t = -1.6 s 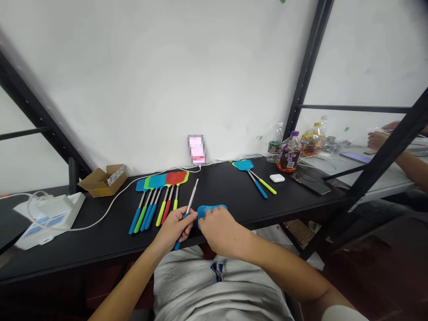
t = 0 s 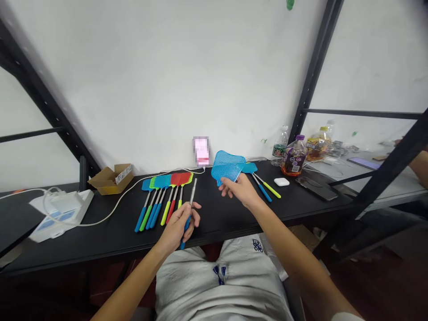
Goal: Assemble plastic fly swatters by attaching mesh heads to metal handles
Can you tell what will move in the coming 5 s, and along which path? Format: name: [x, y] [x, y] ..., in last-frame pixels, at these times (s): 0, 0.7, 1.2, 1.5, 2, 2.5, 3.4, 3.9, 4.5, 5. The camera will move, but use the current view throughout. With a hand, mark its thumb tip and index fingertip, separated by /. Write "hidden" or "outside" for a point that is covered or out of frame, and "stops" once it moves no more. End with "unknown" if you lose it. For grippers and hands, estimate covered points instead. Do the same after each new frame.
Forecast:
metal swatter handle with blue grip: [189, 214] [195, 217] [193, 219] [194, 218] [199, 211] [197, 208] [160, 193] [143, 205] [144, 208] [143, 212]
blue mesh swatter head: [227, 167] [222, 169] [217, 173] [217, 173] [227, 167] [232, 165] [174, 144] [153, 179] [151, 184] [150, 184]
metal swatter handle with blue grip: [262, 188] [262, 188] [262, 188] [262, 188] [262, 188] [262, 188] [262, 188] [262, 188] [257, 189] [225, 188]
blue mesh swatter head: [249, 168] [249, 168] [249, 168] [249, 168] [249, 168] [249, 168] [249, 168] [249, 168] [243, 164] [243, 145]
left hand: [192, 205]/[199, 207] [200, 211]/[204, 217] [200, 212]/[199, 223] [200, 211]/[200, 221] [200, 212]/[201, 222] [194, 212]/[194, 224] [165, 199]/[161, 203] [146, 208]/[140, 215] [151, 206]/[146, 209] [160, 204]/[154, 203]
right hand: [219, 180]/[219, 186] [213, 182]/[212, 183] [208, 186]/[209, 191] [205, 191]/[205, 194] [212, 182]/[213, 187] [214, 182]/[213, 186] [231, 178]/[235, 183] [250, 184]/[256, 181] [251, 181]/[254, 182] [237, 167]/[237, 176]

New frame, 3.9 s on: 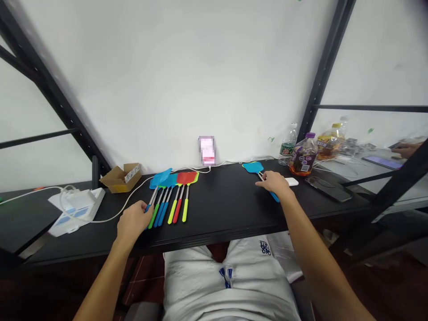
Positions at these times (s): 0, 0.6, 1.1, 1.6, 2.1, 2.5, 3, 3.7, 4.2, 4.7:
metal swatter handle with blue grip: [270, 187] [266, 189] [243, 185] [204, 216] [213, 218] [188, 247] [177, 250] [180, 263] [192, 254] [186, 262]
blue mesh swatter head: [253, 167] [251, 163] [252, 143] [233, 160] [243, 163] [210, 190] [194, 184] [224, 174] [232, 187] [230, 192]
left hand: [154, 206]/[148, 212] [158, 204]/[153, 207] [167, 202]/[161, 201] [210, 222]/[213, 224] [214, 227]/[216, 233] [202, 214]/[199, 227] [191, 211]/[192, 223] [203, 221]/[198, 239] [202, 215]/[205, 217] [209, 223]/[208, 219]
right hand: [257, 183]/[263, 180] [258, 180]/[261, 181] [244, 166]/[244, 175] [219, 182]/[213, 190] [232, 172]/[227, 183] [195, 212]/[204, 219] [214, 189]/[221, 199] [221, 182]/[214, 184] [234, 193]/[243, 191] [199, 214]/[211, 228]

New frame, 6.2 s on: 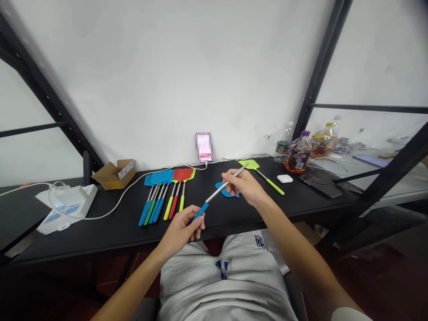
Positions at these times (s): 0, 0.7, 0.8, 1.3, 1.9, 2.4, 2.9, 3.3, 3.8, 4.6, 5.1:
metal swatter handle with blue grip: [213, 196] [204, 203] [197, 200] [191, 210] [193, 215] [192, 217] [192, 218] [192, 215] [195, 216] [195, 212] [161, 201]
blue mesh swatter head: [227, 189] [227, 189] [227, 189] [224, 190] [225, 168] [223, 169] [220, 171] [221, 171] [225, 167] [223, 163] [181, 157]
left hand: [206, 217]/[204, 218] [202, 212]/[203, 215] [198, 210]/[200, 212] [194, 207]/[199, 204] [198, 210]/[202, 218] [198, 212]/[199, 220] [198, 210]/[199, 218] [197, 210]/[197, 220] [193, 214]/[189, 232] [200, 213]/[197, 226] [168, 192]/[164, 203]
right hand: [223, 174]/[226, 184] [215, 183]/[214, 191] [226, 172]/[226, 184] [225, 198]/[232, 188] [219, 176]/[219, 182] [218, 177]/[218, 185] [211, 183]/[213, 191] [209, 184]/[209, 189] [211, 187]/[210, 191] [213, 181]/[207, 189] [261, 173]/[267, 172]

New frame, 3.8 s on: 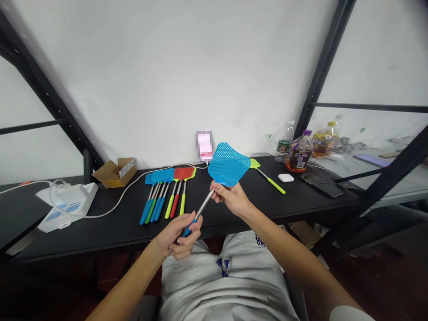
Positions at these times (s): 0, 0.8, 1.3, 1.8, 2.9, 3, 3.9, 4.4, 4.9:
metal swatter handle with blue grip: [197, 215] [198, 210] [162, 199] [167, 196] [162, 203] stops
blue mesh swatter head: [228, 165] [225, 161] [183, 156] [176, 171] stops
lime green mesh swatter head: [253, 163] [253, 163] [253, 163] [255, 164] [225, 155] [229, 157] [218, 180] [208, 179] [211, 184]
lime green handle grip: [276, 185] [276, 185] [274, 189] [273, 192] [206, 226] [204, 224] [186, 270] [180, 262] [181, 263]
metal swatter rod: [262, 173] [262, 173] [262, 173] [264, 177] [215, 193] [215, 195] [199, 228] [191, 228] [194, 231]
left hand: [195, 213]/[191, 230] [202, 211]/[199, 224] [170, 191]/[165, 201] [173, 191]/[167, 193] [214, 217]/[214, 217] [213, 217]/[214, 218] [210, 215]/[211, 218] [203, 209]/[196, 224] [203, 209]/[197, 227]
right hand: [213, 185]/[212, 190] [215, 179]/[209, 188] [262, 172]/[269, 171] [263, 182]/[266, 178] [209, 188]/[209, 193] [216, 176]/[213, 185] [206, 197]/[210, 209] [212, 197]/[213, 198] [204, 213]/[207, 214]

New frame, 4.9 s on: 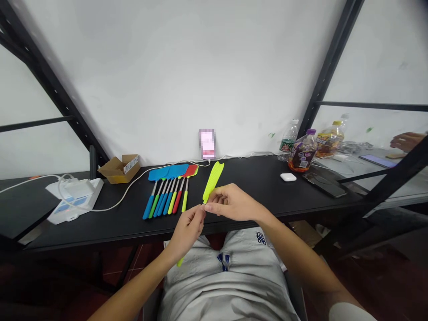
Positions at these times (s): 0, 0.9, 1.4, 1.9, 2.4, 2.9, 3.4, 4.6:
lime green mesh swatter head: [213, 180] [233, 164] [229, 185] stops
lime green handle grip: [184, 255] [186, 267] [189, 266] [191, 257] [212, 203] [210, 202] [205, 200] [190, 228]
metal swatter rod: [196, 225] [201, 226] [203, 221] [204, 219] [232, 176] [248, 167] [234, 172] [208, 195]
left hand: [205, 205]/[199, 222] [207, 207]/[202, 230] [209, 207]/[208, 222] [211, 210]/[212, 217] [209, 209]/[215, 212] [209, 208]/[212, 213] [207, 205]/[209, 205] [206, 207]/[204, 214]
right hand: [206, 208]/[209, 210] [233, 175]/[233, 172] [239, 186]/[241, 179] [209, 198]/[211, 200] [239, 162]/[240, 167] [267, 148]/[268, 154] [251, 155]/[251, 160] [224, 191]/[237, 185]

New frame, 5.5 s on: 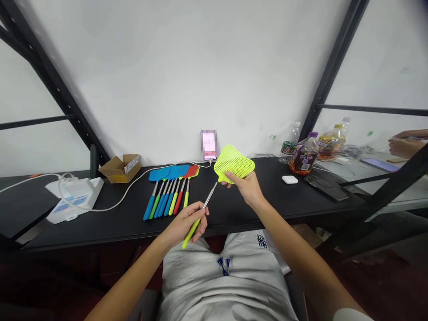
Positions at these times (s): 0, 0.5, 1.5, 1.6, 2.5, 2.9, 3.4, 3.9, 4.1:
lime green mesh swatter head: [233, 164] [231, 167] [223, 168] [224, 168] [223, 161] [171, 147] [182, 171] [182, 171] [179, 172]
lime green handle grip: [191, 232] [191, 231] [192, 231] [192, 231] [190, 227] [152, 197] [169, 204] [169, 204] [161, 206]
metal swatter rod: [209, 197] [210, 199] [207, 200] [208, 199] [207, 193] [161, 173] [179, 185] [173, 187] [171, 186]
left hand: [206, 209]/[207, 215] [207, 210]/[210, 215] [206, 207]/[209, 212] [208, 209]/[210, 213] [204, 207]/[204, 214] [160, 192]/[158, 192] [170, 191]/[162, 188] [161, 183]/[152, 187] [160, 184]/[153, 184]
right hand: [227, 173]/[225, 171] [225, 175]/[224, 175] [210, 189]/[210, 190] [211, 187]/[210, 191] [212, 183]/[208, 189] [219, 184]/[219, 192] [241, 173]/[240, 178] [177, 178]/[185, 184] [168, 181]/[178, 183]

